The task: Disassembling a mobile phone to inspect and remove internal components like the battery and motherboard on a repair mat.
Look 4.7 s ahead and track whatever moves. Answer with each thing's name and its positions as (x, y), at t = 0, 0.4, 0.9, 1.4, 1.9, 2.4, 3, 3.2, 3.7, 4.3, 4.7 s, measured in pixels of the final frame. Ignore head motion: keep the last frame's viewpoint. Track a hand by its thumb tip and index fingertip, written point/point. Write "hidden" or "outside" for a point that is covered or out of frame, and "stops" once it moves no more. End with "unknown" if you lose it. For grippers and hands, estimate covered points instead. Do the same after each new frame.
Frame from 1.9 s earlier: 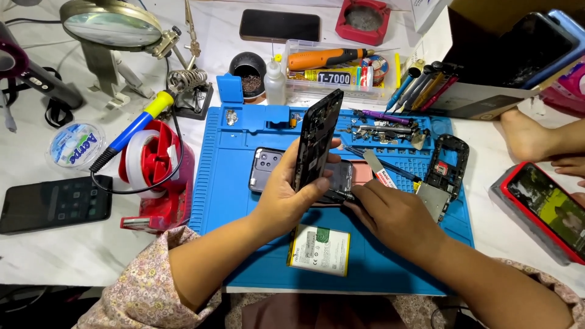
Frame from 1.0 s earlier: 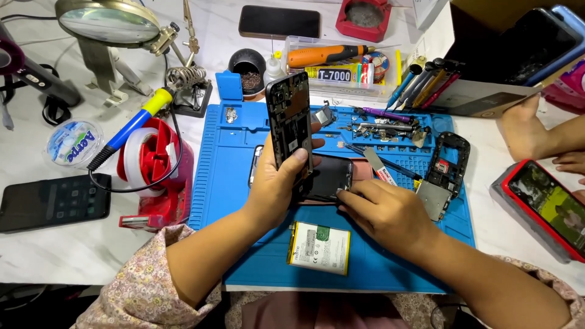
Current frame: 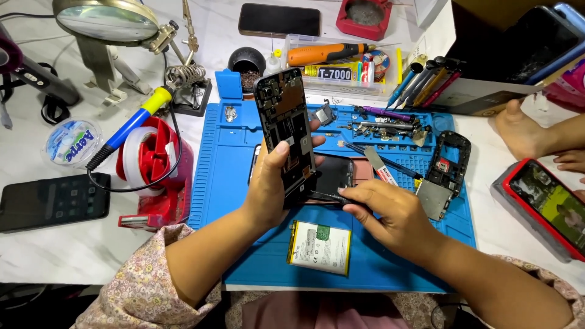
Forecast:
opened black phone chassis with exposed motherboard: (287, 135) (296, 140) (298, 141) (319, 141) (321, 147) (320, 147) (319, 145) (315, 144) (289, 147) (286, 136) (295, 140)
black precision screwdriver: (342, 199) (343, 199) (342, 201) (338, 203) (346, 208) (346, 209) (344, 208) (340, 208) (327, 208) (319, 201) (326, 201)
left hand: (282, 142)/(300, 115) (290, 149)/(309, 121) (292, 150)/(313, 126) (322, 174)/(326, 128) (330, 184)/(331, 135) (330, 185)/(331, 134) (326, 182)/(328, 133) (321, 179)/(323, 131) (301, 183)/(297, 134) (290, 169)/(294, 129) (296, 172)/(304, 127)
right hand: (349, 204)/(340, 193) (351, 205)/(341, 192) (349, 207)/(340, 192) (348, 208)/(340, 199) (347, 212)/(346, 200) (346, 214)/(345, 203) (345, 213)/(345, 202) (340, 214)/(343, 201) (333, 212)/(334, 203) (326, 209)/(330, 196) (332, 204)/(331, 196)

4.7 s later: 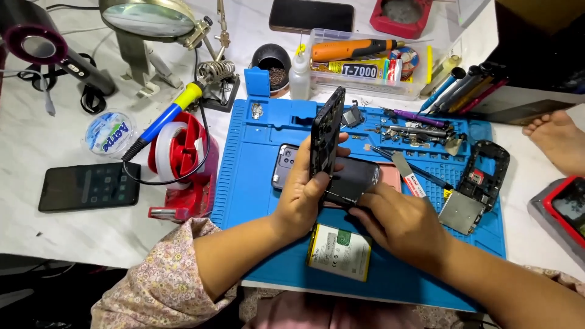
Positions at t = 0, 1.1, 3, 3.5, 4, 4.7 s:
opened black phone chassis with exposed motherboard: (325, 142) (317, 138) (296, 135) (304, 137) (300, 134) (304, 138)
black precision screwdriver: (352, 204) (356, 203) hidden hidden hidden (375, 224)
left hand: (326, 174)/(335, 128) (317, 171)/(325, 128) (292, 148)/(316, 119) (298, 146)/(317, 116) (291, 146)/(314, 116) (283, 129)/(327, 130)
right hand: (358, 208)/(358, 199) (352, 219)/(357, 180) unknown

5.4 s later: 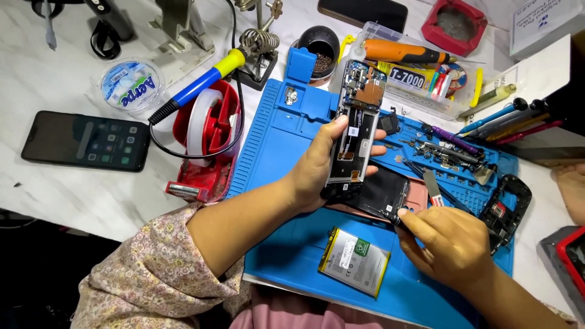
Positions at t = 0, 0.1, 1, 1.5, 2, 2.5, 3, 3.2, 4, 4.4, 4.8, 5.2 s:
opened black phone chassis with exposed motherboard: (355, 129) (355, 129) (356, 131) (358, 131) (356, 133) (356, 133) (359, 135) (361, 138) (372, 149) (371, 150) (372, 151) (392, 152)
black precision screwdriver: (397, 221) (396, 220) (389, 222) (419, 203) (410, 204) (407, 205) (411, 207) (392, 210) (388, 216) (399, 219) stops
left hand: (339, 117)/(378, 129) (340, 117)/(378, 130) (339, 117)/(378, 129) (341, 120)/(378, 123) (338, 120)/(375, 122) (338, 121)/(374, 122) (341, 123)/(377, 125) (343, 125)/(380, 128) (351, 137)/(391, 143) (350, 137)/(390, 141) (351, 137)/(391, 144) (381, 164)/(396, 139)
right hand: (401, 227)/(404, 212) (401, 227)/(403, 212) (396, 228)/(396, 217) (420, 209)/(405, 195) (413, 211)/(396, 194) (411, 211)/(392, 195) (410, 215)/(397, 196) (409, 220)/(396, 200) (399, 226)/(386, 207) (398, 227)/(384, 208) stops

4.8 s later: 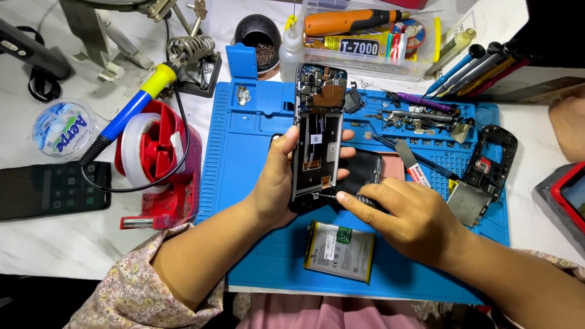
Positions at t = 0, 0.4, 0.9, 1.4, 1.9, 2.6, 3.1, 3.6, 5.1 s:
opened black phone chassis with exposed motherboard: (319, 136) (333, 135) (338, 130) stops
black precision screwdriver: (363, 200) (362, 202) (353, 205) (351, 208) stops
left hand: (291, 128)/(338, 124) (315, 153)/(342, 118) (327, 164)/(340, 113) (328, 164)/(342, 115) (329, 168)/(344, 115) stops
right hand: (362, 211)/(342, 196) (363, 209)/(340, 194) (370, 213)/(361, 208) (362, 213)/(362, 205) (357, 216)/(361, 203) (359, 217)/(364, 205) (356, 216)/(362, 203) stops

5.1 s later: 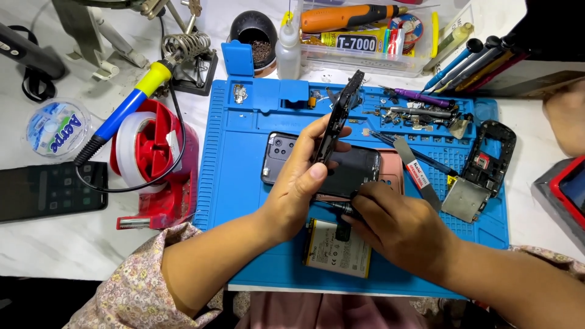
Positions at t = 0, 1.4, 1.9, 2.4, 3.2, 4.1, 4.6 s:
opened black phone chassis with exposed motherboard: (335, 132) (287, 110) (295, 114) (293, 114) (315, 125) (320, 128) (319, 133)
black precision screwdriver: (346, 207) (350, 187) (346, 195) (344, 196) (338, 214) (335, 216) (335, 219)
left hand: (321, 169)/(339, 117) (281, 153)/(298, 96) (287, 148)/(302, 95) (286, 145)/(301, 95) (307, 158)/(322, 106) (309, 157)/(328, 114) (303, 151)/(327, 112)
right hand: (353, 216)/(357, 201) (363, 197)/(358, 177) (354, 201)/(349, 186) (355, 204)/(350, 188) (351, 221)/(347, 210) (348, 221)/(343, 212) (347, 224)/(342, 212)

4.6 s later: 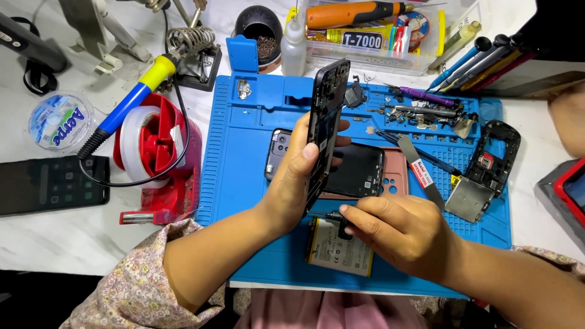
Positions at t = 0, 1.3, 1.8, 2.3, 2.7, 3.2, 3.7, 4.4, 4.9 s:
opened black phone chassis with exposed motherboard: (326, 131) (345, 143) (352, 150) (354, 152) (348, 149) (349, 148) (350, 150) (353, 151) (355, 152)
black precision screwdriver: (340, 218) (343, 222) (346, 223) (350, 237) (346, 227) (345, 222) stops
left hand: (311, 149)/(335, 110) (319, 163)/(359, 126) (321, 174)/(370, 136) (324, 173)/(368, 144) (320, 167)/(367, 132) (319, 168)/(367, 133) (320, 171)/(368, 136) (321, 173)/(366, 140) (323, 174)/(369, 142)
right hand: (352, 223)/(348, 211) (352, 230)/(344, 210) (355, 231)/(345, 211) (355, 249)/(342, 221) (357, 239)/(349, 223) (354, 234)/(347, 217) (355, 232)/(349, 212) (356, 232)/(346, 218) (358, 229)/(347, 220)

